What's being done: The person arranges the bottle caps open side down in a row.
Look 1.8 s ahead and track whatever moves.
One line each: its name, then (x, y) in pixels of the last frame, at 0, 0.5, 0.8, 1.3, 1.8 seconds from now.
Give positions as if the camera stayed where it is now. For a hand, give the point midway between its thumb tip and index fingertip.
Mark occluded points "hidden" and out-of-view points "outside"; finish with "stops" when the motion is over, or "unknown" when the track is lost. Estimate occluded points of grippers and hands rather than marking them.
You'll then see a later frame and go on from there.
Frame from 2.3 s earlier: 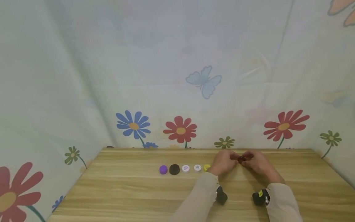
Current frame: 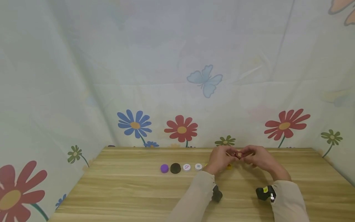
dark red bottle cap: (239, 155) (239, 157) (239, 159) (238, 162) (237, 163)

